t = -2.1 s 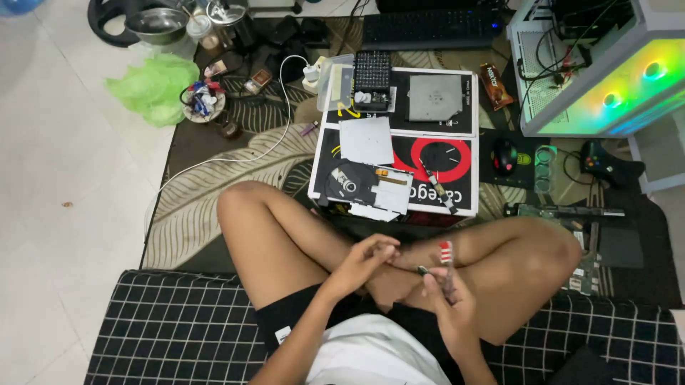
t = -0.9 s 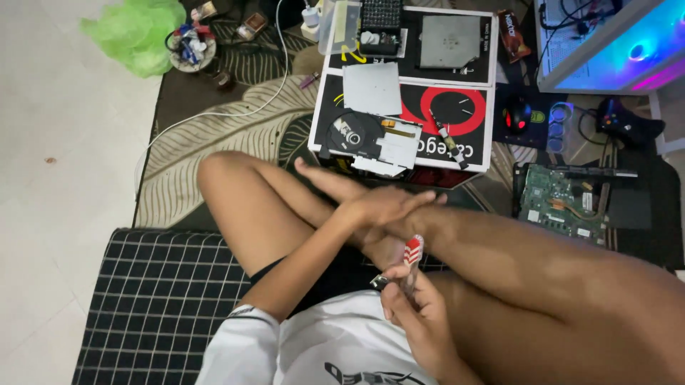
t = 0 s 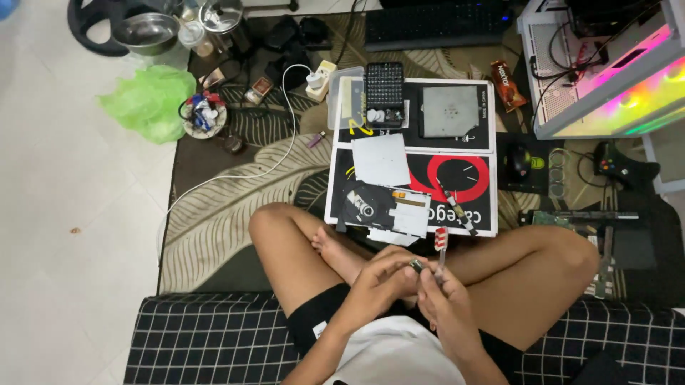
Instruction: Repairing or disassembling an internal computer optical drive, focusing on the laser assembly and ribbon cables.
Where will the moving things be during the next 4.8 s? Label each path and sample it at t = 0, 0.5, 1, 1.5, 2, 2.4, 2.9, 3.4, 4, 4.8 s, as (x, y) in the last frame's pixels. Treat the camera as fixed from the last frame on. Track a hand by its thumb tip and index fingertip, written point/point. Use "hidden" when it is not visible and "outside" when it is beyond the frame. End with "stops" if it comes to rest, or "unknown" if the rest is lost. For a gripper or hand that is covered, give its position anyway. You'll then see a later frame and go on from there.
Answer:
clear toothbrush with red and white bristles: (441, 267) (423, 257) (425, 251) (444, 245) (437, 248) (430, 243) (432, 241) (429, 238) (427, 237) (434, 233)
small green connector circuit board: (416, 265) (399, 226) (402, 215) (422, 225) (418, 218) (408, 215) (414, 226) (409, 215) (404, 212) (413, 207)
left hand: (411, 271)/(424, 262) (393, 237)/(405, 224) (401, 225)/(406, 217) (421, 235)/(427, 227) (416, 228)/(423, 221) (407, 224)/(409, 215) (414, 236)/(415, 228) (412, 226)/(415, 218) (405, 222)/(410, 212) (414, 217)/(417, 210)
right hand: (427, 275)/(415, 269) (423, 274)/(422, 252) (424, 268)/(425, 249) (442, 257)/(439, 237) (435, 261)/(434, 243) (433, 258)/(430, 240) (429, 252)/(428, 234) (429, 251)/(424, 231) (427, 248)/(421, 230) (432, 245)/(428, 228)

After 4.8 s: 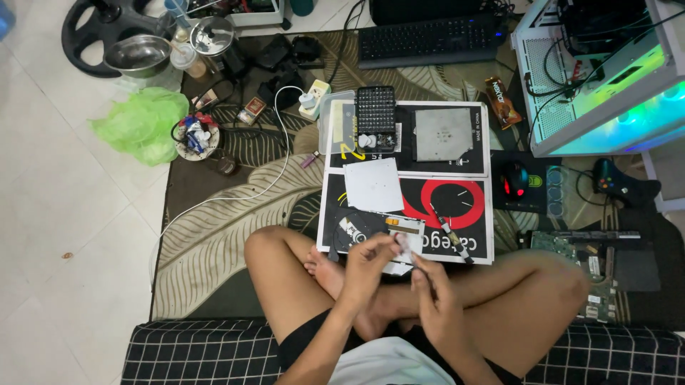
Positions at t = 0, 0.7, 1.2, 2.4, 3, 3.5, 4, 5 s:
small green connector circuit board: (395, 238) (389, 232) (401, 248) (402, 245) (392, 236) (390, 233) (403, 245) (404, 249)
left hand: (396, 249)/(399, 242) (389, 242)/(394, 232) (402, 256)/(405, 251) (402, 255)/(404, 250) (394, 248)/(397, 237) (388, 246)/(394, 238) (400, 255)/(404, 244) (404, 258)/(409, 251)

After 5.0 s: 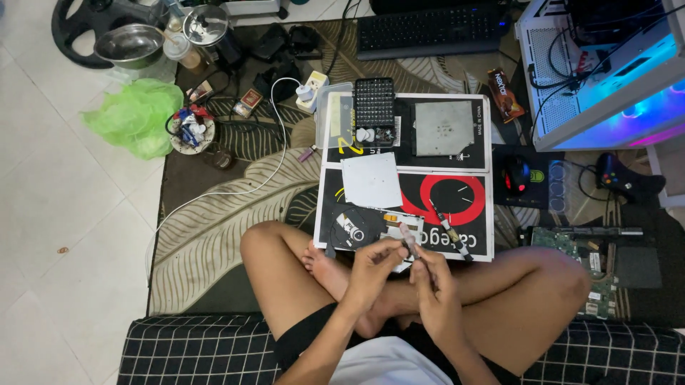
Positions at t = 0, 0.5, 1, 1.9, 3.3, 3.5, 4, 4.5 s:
clear toothbrush with red and white bristles: (417, 256) (405, 265) (414, 256) (405, 263) (407, 262) (408, 262) (408, 260) (404, 265)
small green connector circuit board: (405, 245) (385, 229) (395, 239) (385, 229) (384, 236) (386, 237) (387, 240) (384, 234)
left hand: (404, 254)/(409, 247) (385, 239)/(390, 232) (396, 247)/(400, 242) (385, 238)/(391, 229) (385, 244)/(391, 224) (384, 245)/(389, 228) (386, 253)/(387, 234) (385, 243)/(385, 223)
right hand: (416, 268)/(412, 250) (404, 279)/(400, 257) (414, 268)/(409, 250) (404, 276)/(401, 257) (404, 272)/(400, 253) (406, 274)/(401, 253) (405, 271)/(401, 251) (404, 280)/(401, 265)

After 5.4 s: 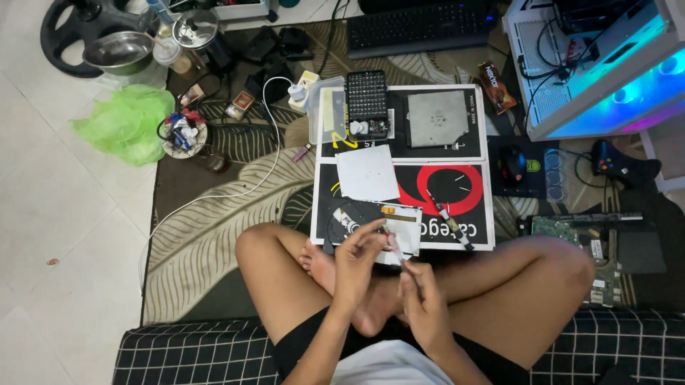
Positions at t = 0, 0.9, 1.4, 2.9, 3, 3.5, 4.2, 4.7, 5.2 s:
clear toothbrush with red and white bristles: (404, 264) (413, 251) (418, 252) (461, 211) stops
small green connector circuit board: (383, 232) (385, 227) (379, 235) (375, 260) (379, 262) (411, 257) (414, 256) (417, 254) (449, 237)
left hand: (383, 243)/(384, 221) (389, 244)/(388, 232) (383, 241)/(382, 235) (369, 261)/(383, 254) (374, 261)/(387, 253) (406, 254)/(410, 251) (411, 259)/(409, 241) (418, 262)/(418, 240) (416, 227)/(422, 220)
right hand: (404, 280)/(402, 266) (420, 278)/(416, 262) (419, 270)/(415, 251) (459, 221)/(466, 212) (456, 220)/(462, 212) (415, 266)/(413, 251) (424, 267)/(423, 261) (423, 266)/(426, 265) (451, 243)/(453, 224)

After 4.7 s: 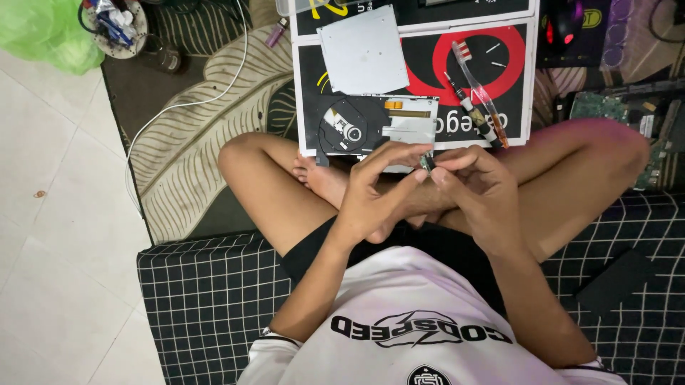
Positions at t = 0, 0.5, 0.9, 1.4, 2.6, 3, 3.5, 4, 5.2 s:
small green connector circuit board: (427, 161) (471, 128) (455, 117) (438, 112) (436, 113) (445, 109) (443, 102) (437, 101) (436, 98)
left hand: (429, 175)/(429, 145) (425, 118)/(434, 107) (427, 105)/(427, 108) (424, 111)/(424, 109) (421, 110)/(421, 111) (422, 110)/(430, 107) (428, 116)/(429, 107) (423, 108)/(422, 102) (420, 108)/(423, 100)
right hand: (435, 174)/(439, 171) (473, 136)/(477, 108) (460, 124)/(465, 101) (435, 127)/(444, 102) (433, 127)/(439, 104) (446, 120)/(455, 95) (448, 108)/(450, 89) (444, 107)/(447, 94) (442, 102)/(455, 97)

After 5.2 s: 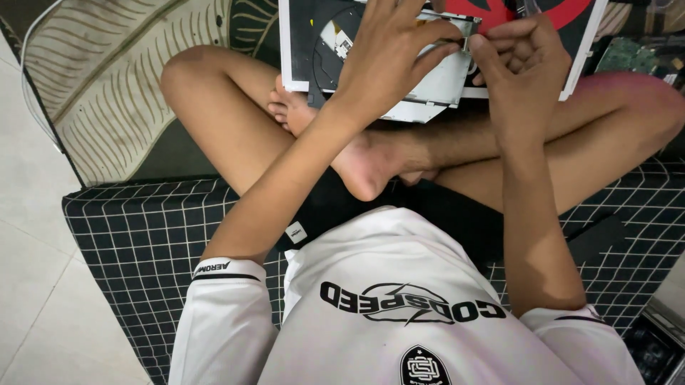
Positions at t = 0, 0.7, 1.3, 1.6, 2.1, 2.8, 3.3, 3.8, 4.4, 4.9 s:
left hand: (454, 47)/(458, 37) (452, 49)/(452, 42) (451, 50)/(450, 44) (448, 51)/(451, 43) (445, 44)/(449, 37) (442, 49)/(459, 44) (438, 53)/(449, 47) (439, 59)/(452, 50) (442, 56)/(447, 43) (443, 53)/(449, 42)
right hand: (476, 42)/(495, 36) (474, 43)/(487, 35) (474, 41)/(495, 31) (474, 41)/(498, 19) (472, 39)/(485, 21) (472, 37)/(480, 25) (471, 38)/(476, 30) (469, 40)/(474, 34) (472, 41)/(478, 28) (472, 39)/(476, 28)

